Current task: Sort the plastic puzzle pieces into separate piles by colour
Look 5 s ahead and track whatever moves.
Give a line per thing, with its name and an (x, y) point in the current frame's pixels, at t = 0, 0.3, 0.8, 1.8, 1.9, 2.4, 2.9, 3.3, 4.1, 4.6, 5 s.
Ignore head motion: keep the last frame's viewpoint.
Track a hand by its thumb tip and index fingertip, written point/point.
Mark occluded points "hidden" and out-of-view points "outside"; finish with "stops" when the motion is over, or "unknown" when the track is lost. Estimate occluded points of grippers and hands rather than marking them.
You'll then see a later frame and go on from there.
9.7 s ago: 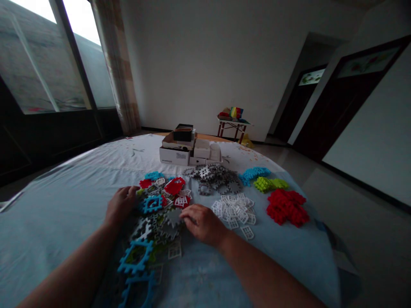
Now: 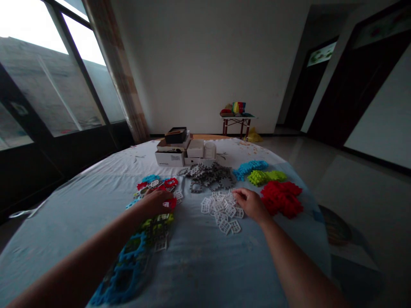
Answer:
red piece with white window: (170, 204) (169, 203) (173, 204) (210, 209) (224, 198) (263, 198) hidden hidden hidden hidden hidden
blue toothed frame piece: (122, 281) (122, 281) (122, 281) (122, 281) (122, 281) (122, 281) (122, 281) (122, 281) (122, 281) (134, 268) (151, 228)
left hand: (172, 208)/(174, 202) (172, 209)/(176, 191) (176, 208)/(178, 194) (206, 217)/(204, 201) (202, 219)/(200, 201) (170, 208)/(173, 198) (167, 217)/(169, 212) (176, 220)/(179, 214) (162, 235)/(170, 212) (141, 283)/(159, 238) (159, 235)/(164, 206)
right hand: (235, 194)/(232, 193) (235, 194)/(232, 193) (234, 196)/(231, 194) (212, 224)/(209, 198) (222, 212)/(222, 191) (256, 198)/(257, 187) (230, 204)/(227, 203) (237, 202)/(234, 201) (239, 202)/(236, 201) (236, 204)/(234, 202) (236, 205)/(234, 203)

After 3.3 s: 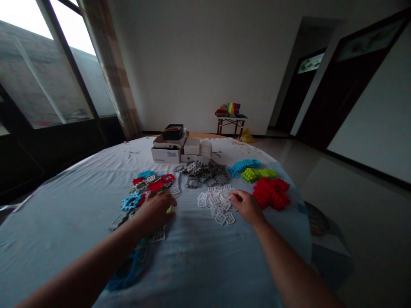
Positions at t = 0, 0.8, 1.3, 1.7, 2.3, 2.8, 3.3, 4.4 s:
blue toothed frame piece: (125, 270) (125, 270) (133, 257) (148, 220) (145, 224) (141, 230) (223, 167) hidden
left hand: (173, 213)/(176, 207) (162, 225)/(169, 205) (140, 272)/(158, 229) (157, 227)/(162, 200) (147, 233)/(153, 212) (141, 233)/(152, 216) (225, 175)/(220, 167) (185, 165)/(183, 167)

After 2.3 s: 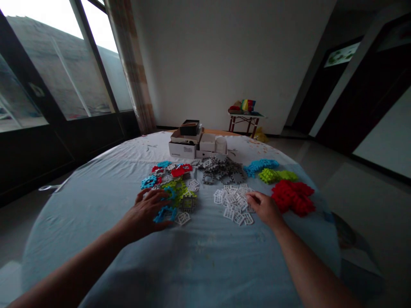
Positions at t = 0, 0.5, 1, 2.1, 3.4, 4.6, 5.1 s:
blue toothed frame piece: (166, 214) (161, 219) (241, 166) hidden hidden hidden hidden
large red puzzle piece: (179, 172) (179, 172) (179, 172) hidden (195, 160) hidden (282, 200)
left hand: (167, 222)/(173, 203) (162, 222)/(171, 207) (244, 173)/(238, 165) (203, 161)/(200, 163) (191, 161)/(189, 163) unknown
right hand: (248, 197)/(245, 196) (249, 195)/(245, 194) (249, 193)/(244, 192) (248, 192)/(243, 193) (248, 193)/(244, 192) (261, 192)/(258, 191) (281, 211)/(290, 205)

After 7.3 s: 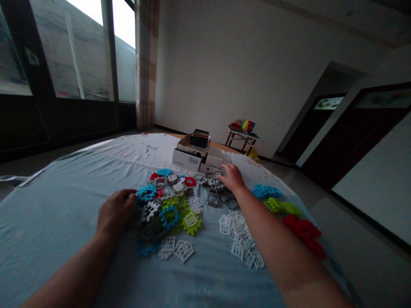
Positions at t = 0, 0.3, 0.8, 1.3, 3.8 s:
blue toothed frame piece: (170, 216) (170, 216) (170, 216) (163, 243) (156, 255)
right hand: (219, 176)/(220, 167) (201, 184)/(197, 179) (169, 180)/(174, 175) (169, 201)/(173, 192) (259, 210)/(255, 206)

